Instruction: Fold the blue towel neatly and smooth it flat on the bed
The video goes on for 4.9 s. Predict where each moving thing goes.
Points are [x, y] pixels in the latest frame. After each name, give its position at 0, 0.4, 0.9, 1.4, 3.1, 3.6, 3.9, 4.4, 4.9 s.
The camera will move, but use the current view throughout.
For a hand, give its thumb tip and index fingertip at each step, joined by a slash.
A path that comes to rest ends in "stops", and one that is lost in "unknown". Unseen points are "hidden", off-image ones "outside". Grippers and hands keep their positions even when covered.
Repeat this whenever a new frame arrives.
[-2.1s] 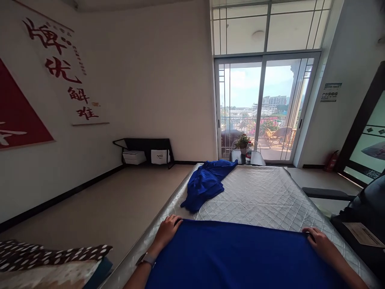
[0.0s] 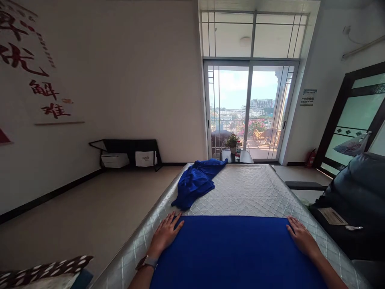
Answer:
left hand: [183, 224]/[180, 213] [182, 223]/[180, 213] [183, 223]/[180, 214] [182, 223]/[180, 214] [177, 221]/[178, 213] [171, 215]/[173, 216] [172, 211]/[173, 212] [209, 218]/[211, 215] [203, 221]/[203, 211]
right hand: [288, 228]/[287, 218] [288, 227]/[287, 218] [288, 226]/[287, 218] [288, 226]/[287, 217] [291, 222]/[286, 218] [291, 216]/[288, 217] [289, 211]/[285, 211] [247, 217]/[243, 211] [243, 223]/[243, 213]

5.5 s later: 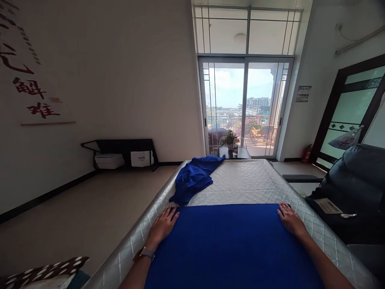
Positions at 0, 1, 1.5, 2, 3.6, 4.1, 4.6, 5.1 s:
right hand: [278, 213]/[278, 203] [229, 217]/[229, 207] [244, 216]/[246, 206] [279, 213]/[280, 205] [281, 213]/[282, 205] stops

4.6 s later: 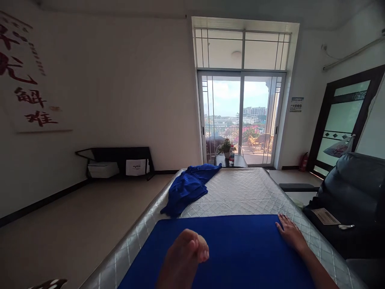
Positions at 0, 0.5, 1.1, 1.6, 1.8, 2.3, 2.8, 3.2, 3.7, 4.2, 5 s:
right hand: [277, 225]/[278, 216] [278, 225]/[279, 216] [276, 222]/[276, 214] [218, 234]/[218, 220] [221, 236]/[220, 220] [224, 231]/[223, 218] [229, 228]/[231, 217] [274, 225]/[274, 216] [276, 226]/[276, 216] [275, 222]/[276, 213] [224, 228]/[223, 215]

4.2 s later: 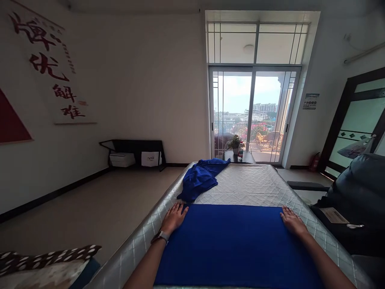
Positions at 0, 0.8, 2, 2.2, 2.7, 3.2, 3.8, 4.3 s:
left hand: [186, 210]/[182, 203] [237, 214]/[234, 207] [185, 211]/[181, 204] [183, 212]/[182, 205] [220, 215]/[218, 207] [236, 217]/[234, 208] [190, 214]/[188, 205] [181, 210]/[179, 203]
right hand: [282, 216]/[283, 208] [233, 215]/[233, 205] [284, 216]/[284, 209] [284, 216]/[284, 209] [248, 216]/[248, 207] [232, 218]/[232, 208] [282, 215]/[281, 207] [275, 215]/[277, 205]

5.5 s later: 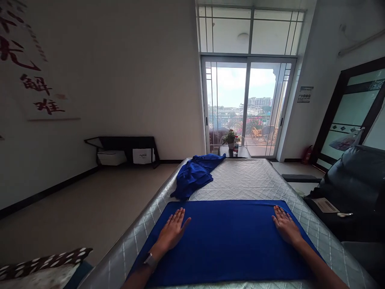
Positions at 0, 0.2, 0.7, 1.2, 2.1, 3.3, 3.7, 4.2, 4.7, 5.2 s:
left hand: [188, 221]/[186, 210] [165, 225]/[162, 215] [229, 234]/[227, 217] [229, 242]/[225, 223] [205, 253]/[203, 230] [167, 250]/[169, 230] [233, 231]/[228, 216] [203, 231]/[200, 217] [173, 225]/[168, 215] [234, 211]/[230, 202]
right hand: [267, 217]/[269, 207] [276, 222]/[277, 211] [233, 232]/[233, 218] [236, 235]/[237, 221] [263, 244]/[262, 228] [285, 248]/[283, 233] [229, 234]/[228, 220] [258, 227]/[260, 215] [279, 223]/[277, 214] [230, 212]/[229, 202]

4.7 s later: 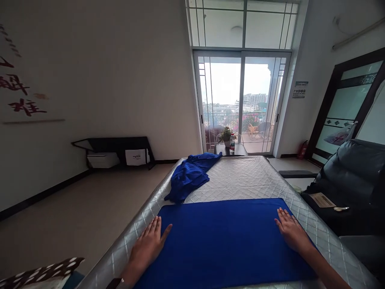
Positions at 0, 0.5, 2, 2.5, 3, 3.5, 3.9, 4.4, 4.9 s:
left hand: [168, 230]/[162, 220] [231, 211]/[228, 202] [172, 212]/[170, 205] [182, 207]/[174, 200] [229, 210]/[225, 201] [218, 209]/[214, 200] [183, 211]/[181, 203] [178, 211]/[174, 203] [174, 209]/[169, 203]
right hand: [277, 221]/[275, 212] [227, 212]/[226, 202] [277, 208]/[277, 199] [271, 204]/[271, 196] [227, 210]/[226, 201] [235, 209]/[236, 200] [276, 209]/[275, 200] stops

